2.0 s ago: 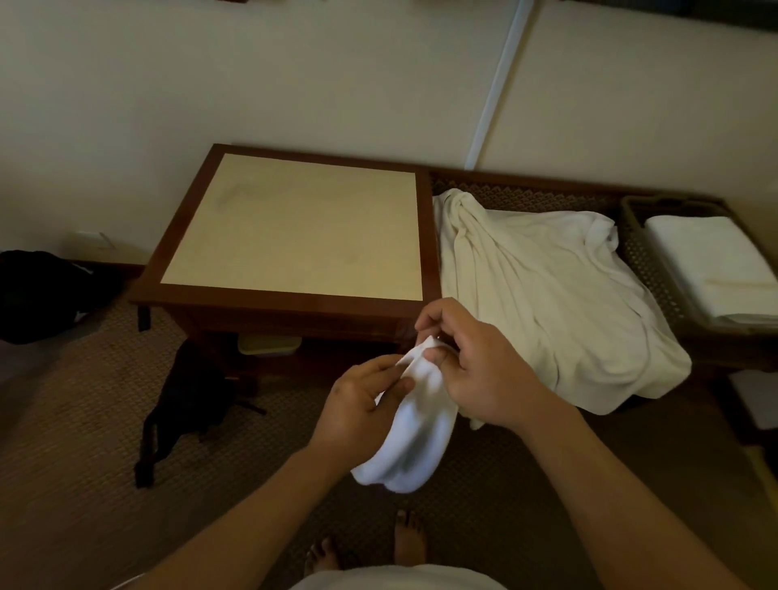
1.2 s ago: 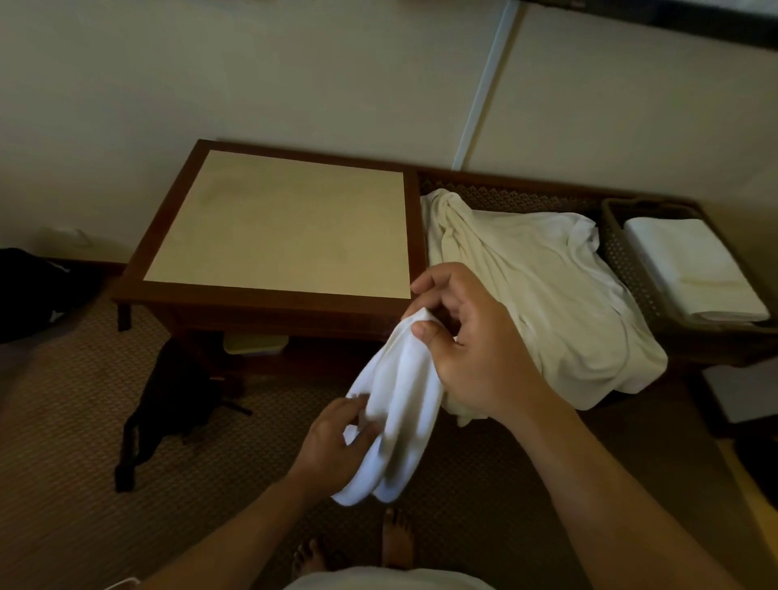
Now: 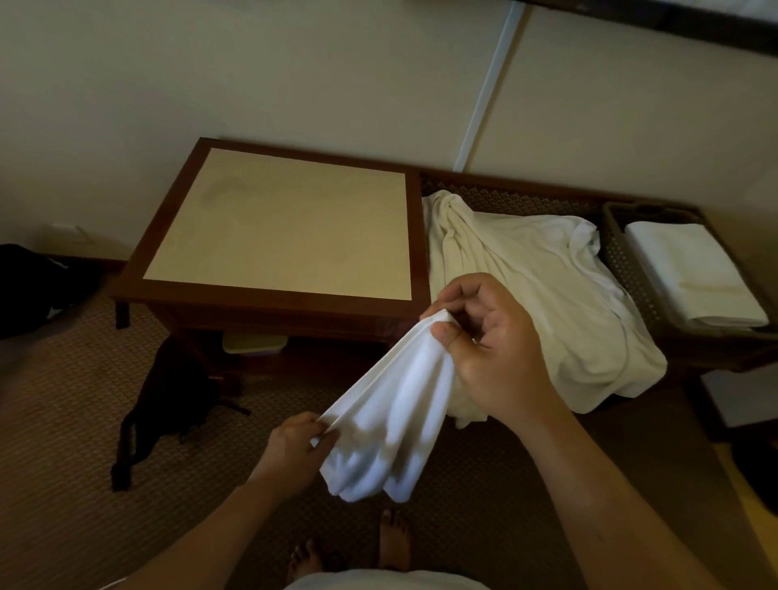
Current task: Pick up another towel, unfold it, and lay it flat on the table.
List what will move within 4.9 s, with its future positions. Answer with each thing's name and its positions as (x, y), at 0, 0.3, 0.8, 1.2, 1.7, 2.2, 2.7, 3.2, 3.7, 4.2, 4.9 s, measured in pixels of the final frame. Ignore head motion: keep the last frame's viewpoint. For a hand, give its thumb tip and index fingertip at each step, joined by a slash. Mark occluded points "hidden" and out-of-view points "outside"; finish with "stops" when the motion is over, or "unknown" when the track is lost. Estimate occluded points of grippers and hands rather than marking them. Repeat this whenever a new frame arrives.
white towel: (389, 420) (377, 409) (361, 433) (381, 425) (400, 409) (391, 414) (362, 411) (355, 402) (344, 418) (339, 411) (311, 393)
left hand: (332, 431)/(330, 448) (286, 407)/(291, 415) (379, 355)/(369, 372) (321, 388)/(336, 380) (295, 382)/(293, 356) (355, 368)/(353, 363) (258, 408)/(263, 403) (299, 414)/(308, 385) (279, 430)/(283, 428) (272, 416)/(270, 401) (204, 350)/(213, 350)
right hand: (437, 323)/(439, 300) (492, 318)/(498, 299) (365, 402)/(347, 357) (400, 366)/(393, 372) (431, 374)/(440, 381) (409, 351)/(416, 339) (415, 272)/(426, 285) (354, 251)/(365, 271) (384, 253)/(388, 275) (389, 254)/(396, 259) (454, 339)/(455, 323)

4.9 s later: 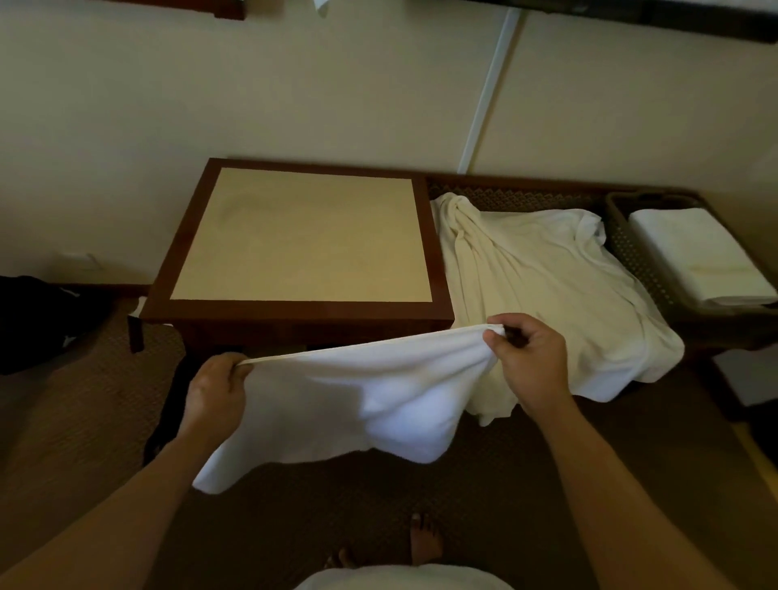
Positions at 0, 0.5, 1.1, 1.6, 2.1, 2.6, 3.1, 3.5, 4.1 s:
white towel: (353, 398) (344, 395) (341, 340) (348, 226) (345, 225) (333, 229) (315, 223) (316, 236) (319, 225)
left hand: (242, 364)/(250, 364) (233, 356)/(231, 365) (269, 259)/(237, 278) (307, 148)/(277, 162) (314, 159)/(295, 166) (300, 155)/(291, 167) (244, 149)/(231, 160) (235, 154)/(223, 150) (217, 264)/(192, 244)
right hand: (489, 335)/(489, 319) (487, 345)/(492, 330) (497, 273)/(499, 272) (453, 174)/(451, 177) (436, 169)/(436, 176) (305, 179)/(310, 167) (302, 176)/(310, 163) (304, 176)/(314, 164) (287, 268)/(297, 255)

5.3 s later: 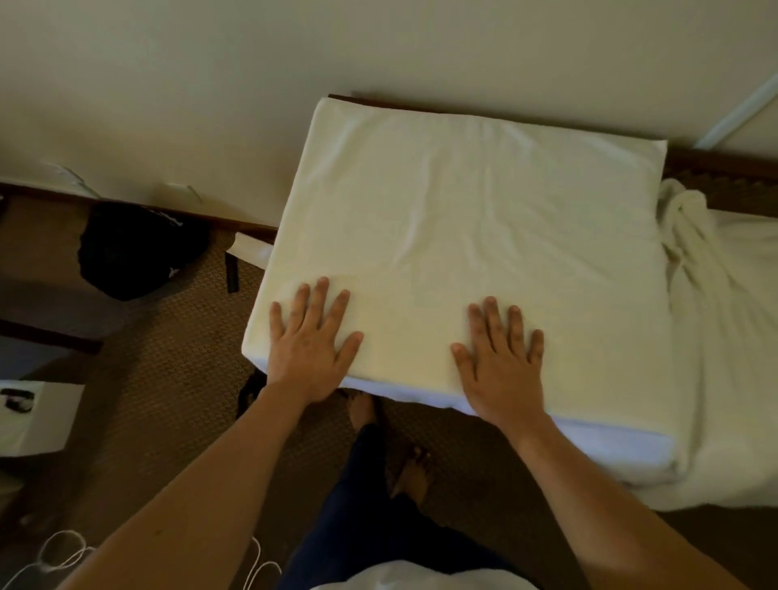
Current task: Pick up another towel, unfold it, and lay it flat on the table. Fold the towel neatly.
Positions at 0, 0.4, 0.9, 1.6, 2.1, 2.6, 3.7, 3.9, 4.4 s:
white towel: (468, 268) (466, 264) (468, 262) (468, 254) (465, 247) (452, 245) (462, 241) (483, 242) (494, 229)
left hand: (354, 332)/(339, 290) (380, 333)/(368, 294) (332, 296)/(307, 263) (349, 199)/(331, 173) (373, 165)/(365, 140) (394, 167)/(395, 138) (475, 147)/(460, 124) (518, 150)/(504, 126) (520, 146)/(508, 122)
right hand: (464, 347)/(480, 310) (589, 364)/(627, 343) (628, 361)/(656, 340) (498, 277)/(512, 249) (399, 221)/(409, 195) (448, 182)/(467, 163) (618, 164)/(644, 156) (661, 147)/(659, 166) (677, 135)/(669, 149)

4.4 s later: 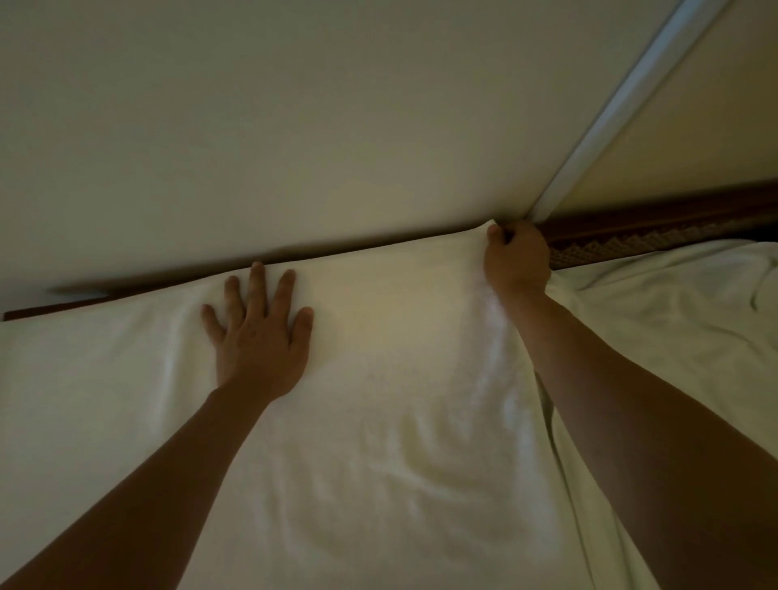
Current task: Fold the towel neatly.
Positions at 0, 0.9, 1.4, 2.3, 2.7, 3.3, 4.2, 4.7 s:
white towel: (304, 444) (293, 462) (252, 520) outside outside (321, 524) (334, 452) (331, 451)
left hand: (303, 309)/(282, 271) (81, 336)/(54, 303) (41, 359)/(10, 317) outside outside (409, 294)/(382, 269) (240, 311)/(228, 283) (236, 302)/(219, 284)
right hand: (499, 223)/(499, 234) (363, 324)/(383, 279) (103, 486)/(167, 429) outside outside (450, 439)/(439, 462) (407, 247)/(421, 257) (410, 240)/(418, 250)

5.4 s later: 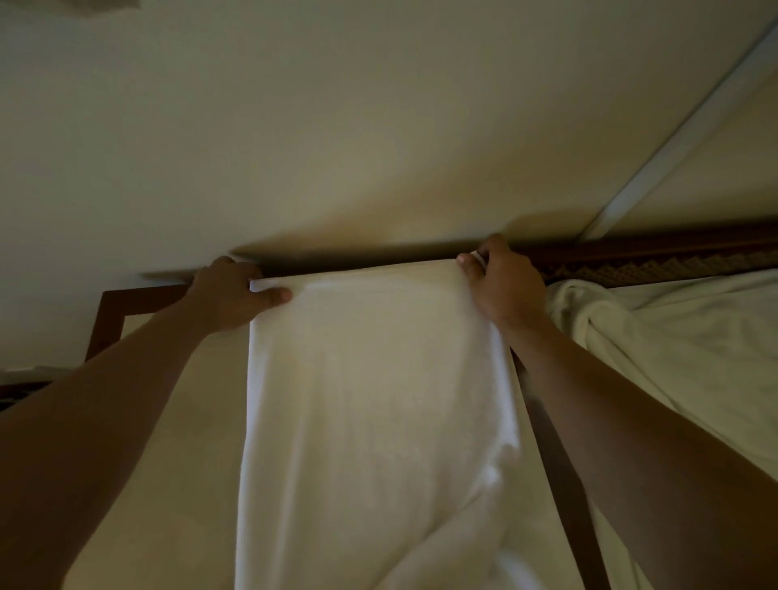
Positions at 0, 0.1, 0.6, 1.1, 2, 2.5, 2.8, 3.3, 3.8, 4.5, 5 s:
white towel: (387, 450) (387, 455) (387, 469) (387, 478) (401, 491) (397, 500) (393, 510) (389, 508) (386, 538) outside outside
left hand: (299, 288)/(264, 280) (291, 289)/(258, 279) (255, 324)/(257, 353) (251, 351)/(252, 379) (270, 389)/(264, 405) (261, 374)/(250, 393) (266, 420)/(257, 447) (250, 438)/(248, 436) outside/(255, 589) outside outside
right hand: (464, 251)/(483, 255) (465, 251)/(489, 254) (480, 328)/(503, 342) (506, 331)/(520, 341) (290, 536)/(288, 461) (276, 560)/(266, 497) (498, 417)/(532, 411) (522, 413)/(529, 420) (508, 468)/(532, 450) outside outside

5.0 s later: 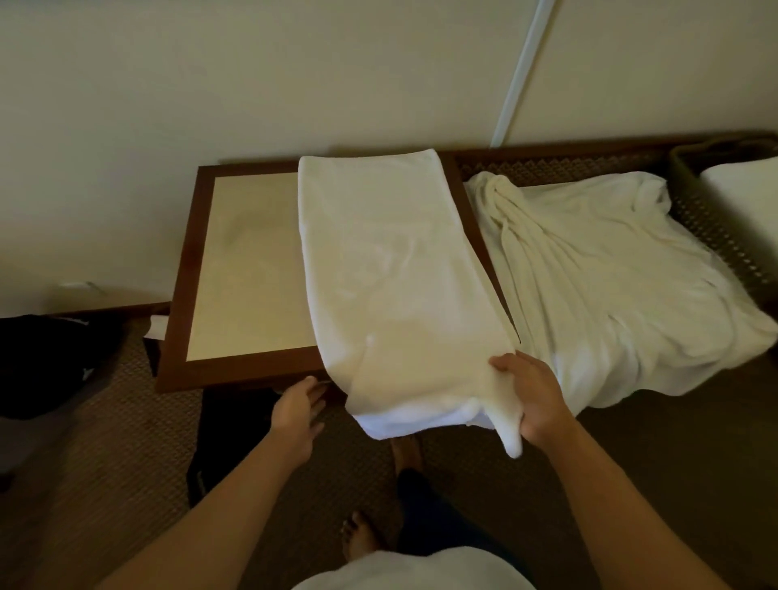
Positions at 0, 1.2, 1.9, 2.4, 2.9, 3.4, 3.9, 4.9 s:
white towel: (395, 298) (390, 285) (389, 272) (389, 280) (386, 275) (383, 278) (385, 273) (381, 268)
left hand: (315, 380)/(320, 381) (294, 363)/(307, 373) (310, 359)/(301, 376) (332, 362)/(307, 353) (316, 361)/(299, 355) (311, 341)/(289, 325) (308, 317)/(294, 330) (303, 244)/(296, 260)
right hand: (493, 363)/(486, 361) (474, 360)/(469, 359) (480, 354)/(481, 375) (478, 341)/(491, 366) (481, 335)/(490, 356) (482, 321)/(485, 335) (477, 306)/(483, 323) (444, 247)/(453, 258)

